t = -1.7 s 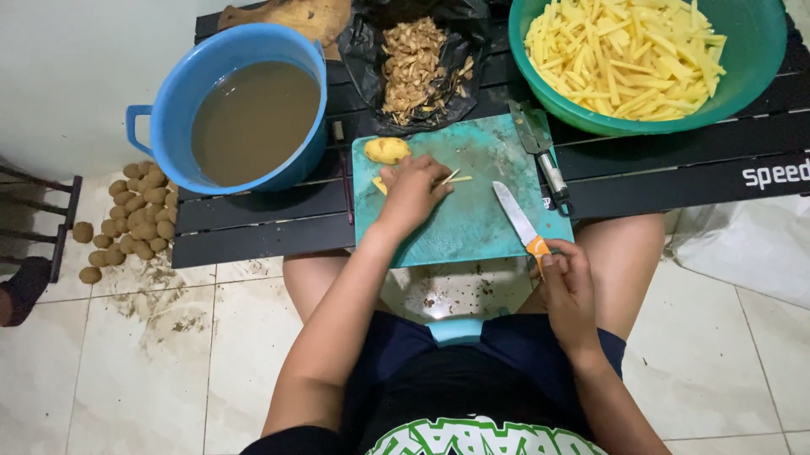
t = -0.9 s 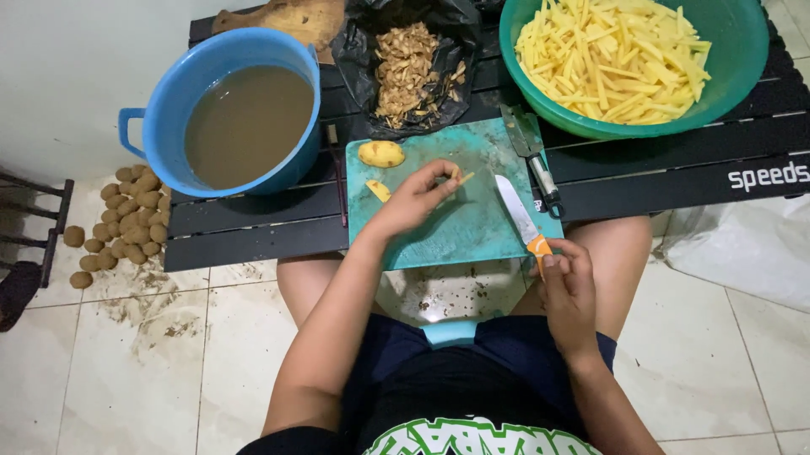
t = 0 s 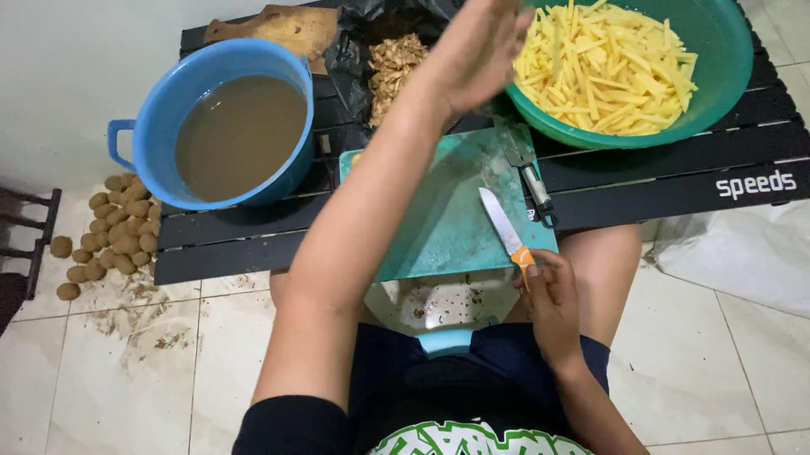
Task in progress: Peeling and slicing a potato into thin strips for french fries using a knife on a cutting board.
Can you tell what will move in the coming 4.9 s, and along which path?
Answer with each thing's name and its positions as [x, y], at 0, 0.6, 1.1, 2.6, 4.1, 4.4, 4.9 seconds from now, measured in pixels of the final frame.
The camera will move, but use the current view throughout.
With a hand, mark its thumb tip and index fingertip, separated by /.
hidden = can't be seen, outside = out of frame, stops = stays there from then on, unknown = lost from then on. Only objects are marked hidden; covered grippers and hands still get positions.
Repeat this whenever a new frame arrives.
orange-handled knife: [511, 240] [480, 242] [475, 247] [413, 241] [412, 237] [413, 237] [425, 243]
peeled potato wedge: [363, 203] [363, 203] [368, 214] [385, 238] stops
left hand: outside [372, 198]/[374, 182] [390, 227]/[376, 189] [411, 245]/[393, 224] [412, 243]/[397, 228] stops
right hand: [533, 271]/[530, 253] [506, 267]/[500, 253] [500, 272]/[495, 257] [427, 259]/[421, 243] [429, 260]/[420, 239] [430, 261]/[423, 240] [448, 266]/[439, 248]

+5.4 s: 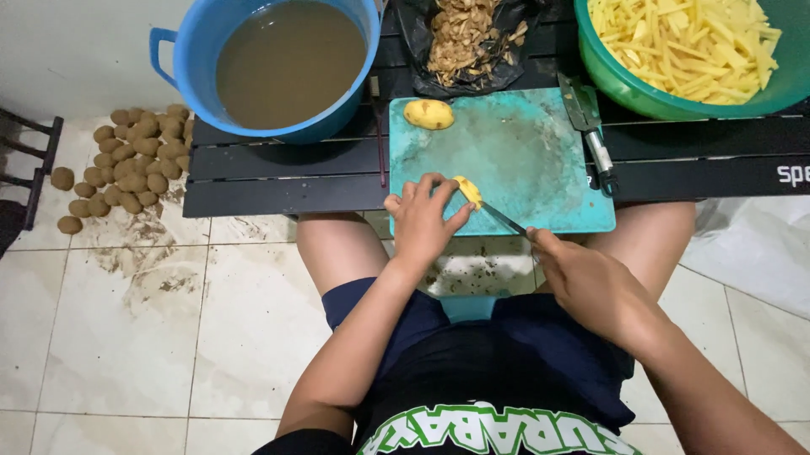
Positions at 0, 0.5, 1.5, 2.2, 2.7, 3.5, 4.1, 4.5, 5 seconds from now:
orange-handled knife: [521, 230] [540, 235] [517, 224] [518, 211] [494, 238] [495, 240] [498, 237] [499, 232] [504, 233]
peeled potato wedge: [468, 191] [463, 198] [460, 187] [460, 205] [463, 210] stops
narrow potato slice: hidden [472, 191] [474, 178] [473, 167] stops
left hand: [471, 207]/[455, 187] [455, 208]/[456, 181] [456, 197]/[451, 193] [463, 214]/[457, 205] [469, 215]/[462, 212] stops
right hand: [543, 263]/[544, 251] [565, 264]/[557, 238] [535, 249]/[529, 231] [530, 234]/[527, 213] [509, 265]/[503, 244] [507, 266]/[505, 251] [510, 260]/[506, 247] [512, 254]/[505, 236] [522, 256]/[515, 242]

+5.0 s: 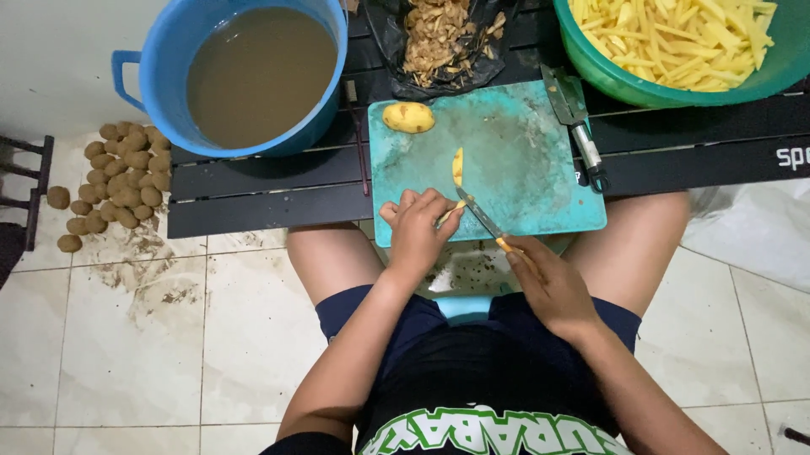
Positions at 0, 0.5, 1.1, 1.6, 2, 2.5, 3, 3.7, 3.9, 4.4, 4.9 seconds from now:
orange-handled knife: [494, 233] [498, 232] [529, 207] [472, 98] [487, 112] [532, 161] [537, 194] [549, 203] [539, 202] [536, 204] [527, 207]
peeled potato wedge: [452, 211] [451, 211] [456, 207] [460, 209] [460, 208] [461, 202] [436, 171] hidden hidden hidden hidden
left hand: [460, 212]/[455, 212] [460, 212]/[454, 210] [460, 213]/[453, 207] [461, 214]/[455, 210] [461, 213]/[454, 210] [460, 208]/[459, 201] [429, 174]/[433, 175] [505, 97]/[503, 83] [456, 162]/[450, 152] [470, 167]/[464, 145] [451, 191]/[452, 182]
right hand: [513, 256]/[505, 241] [514, 255]/[506, 240] [540, 234]/[543, 217] [490, 113]/[484, 107] [511, 117]/[508, 118] [557, 174]/[548, 164] [564, 212]/[557, 203] [576, 225]/[564, 219] [565, 222]/[556, 214] [562, 224]/[553, 215] [552, 229]/[542, 217]

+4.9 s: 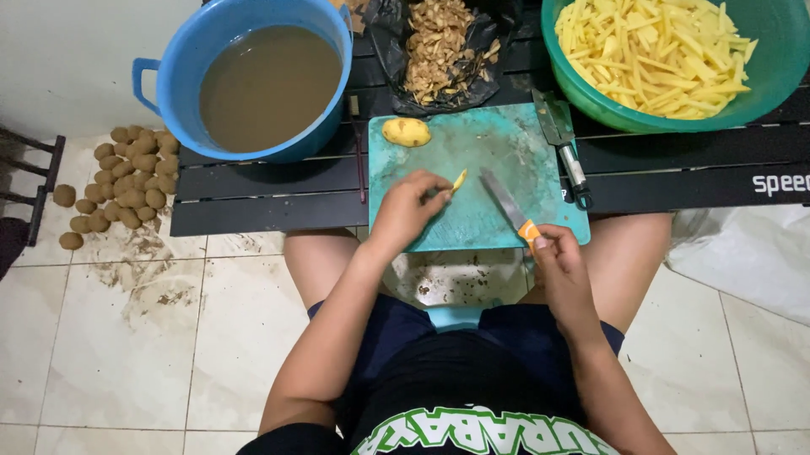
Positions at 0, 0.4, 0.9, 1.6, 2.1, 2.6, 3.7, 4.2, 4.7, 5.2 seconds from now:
orange-handled knife: [519, 220] [482, 237] [469, 245] [480, 239] [497, 229] [492, 234] [474, 251] [469, 242] [473, 234] [480, 236]
thin potato sliver: hidden [424, 210] [427, 212] [430, 213] [435, 215] [444, 206] [445, 212] stops
left hand: [448, 201]/[450, 193] [437, 219]/[431, 206] [429, 211]/[426, 214] [431, 213]/[428, 216] [431, 216]/[436, 212] [449, 216]/[433, 211] [442, 222]/[439, 223] stops
right hand: [542, 241]/[534, 230] [496, 255]/[493, 242] [481, 267]/[478, 248] [491, 267]/[491, 250] [506, 257]/[506, 241] [503, 260]/[502, 246] [488, 278]/[485, 265] [480, 269]/[479, 254] [487, 256]/[482, 244] [502, 253]/[493, 240]

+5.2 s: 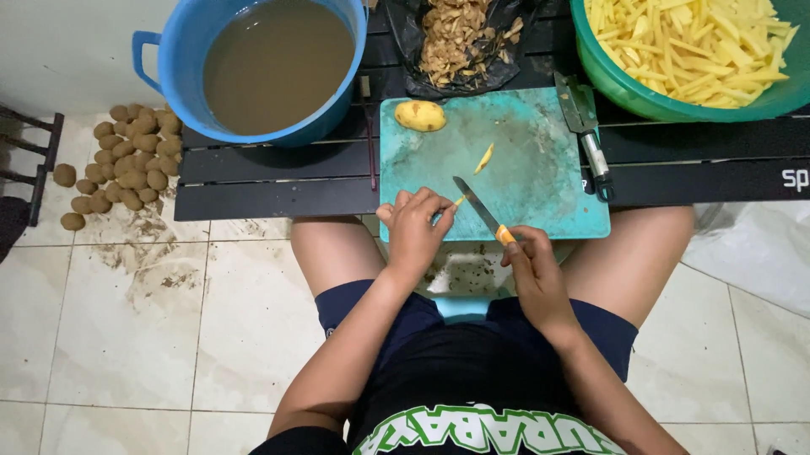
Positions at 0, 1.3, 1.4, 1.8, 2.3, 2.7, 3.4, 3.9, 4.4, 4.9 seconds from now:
orange-handled knife: [494, 226] [494, 224] [493, 223] [491, 221] [495, 226] [503, 223] [494, 221] [520, 228] [535, 225] [559, 213]
thin potato sliver: [457, 202] [457, 202] [456, 203] [456, 202] [454, 203] [457, 202] [453, 225] [448, 215] hidden hidden
left hand: [451, 210]/[451, 212] [454, 209]/[450, 210] [454, 207]/[451, 210] [454, 207]/[451, 210] [453, 203]/[450, 206] [452, 202]/[450, 207] [446, 232]/[443, 232] [443, 222]/[439, 220] [626, 12]/[625, 3] [491, 159]/[474, 151]
right hand: [516, 244]/[507, 230] [520, 243]/[508, 231] [520, 243]/[510, 230] [519, 238]/[507, 227] [523, 241]/[511, 231] [533, 237]/[522, 228] [522, 231]/[513, 225] [547, 247]/[539, 239] [561, 248]/[555, 235] [573, 239]/[571, 228]

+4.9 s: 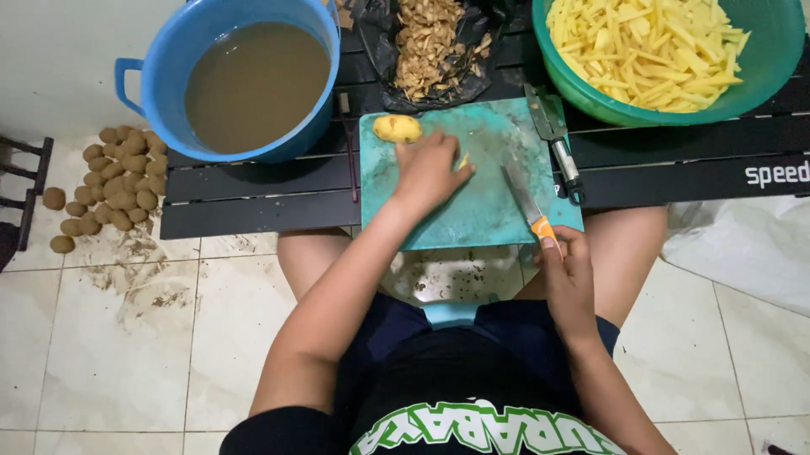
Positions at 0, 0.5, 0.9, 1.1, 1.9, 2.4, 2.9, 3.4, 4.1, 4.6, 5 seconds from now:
orange-handled knife: [534, 216] [477, 237] [508, 208] [526, 187] [524, 185] [488, 163] [509, 144] [450, 116] [476, 211] [465, 227] [466, 227]
narrow potato slice: [463, 162] [401, 166] [415, 189] [433, 192] [436, 195] [435, 196] [437, 196] [439, 195] [438, 196] [445, 191] [446, 192]
left hand: [468, 168]/[452, 161] [403, 172]/[399, 167] [416, 194]/[412, 192] [434, 199]/[430, 195] [440, 198]/[435, 194] [438, 201]/[435, 195] [438, 202]/[435, 196] [439, 200]/[436, 195] [440, 202]/[439, 193] [434, 196]/[431, 200] [436, 195]/[431, 199]
right hand: [549, 241]/[547, 231] [491, 260]/[494, 248] [515, 233]/[523, 222] [528, 217]/[543, 200] [527, 214]/[540, 200] [495, 192]/[505, 174] [513, 173]/[524, 158] [464, 126]/[467, 124] [491, 236]/[493, 218] [477, 259]/[476, 243] [482, 256]/[479, 241]

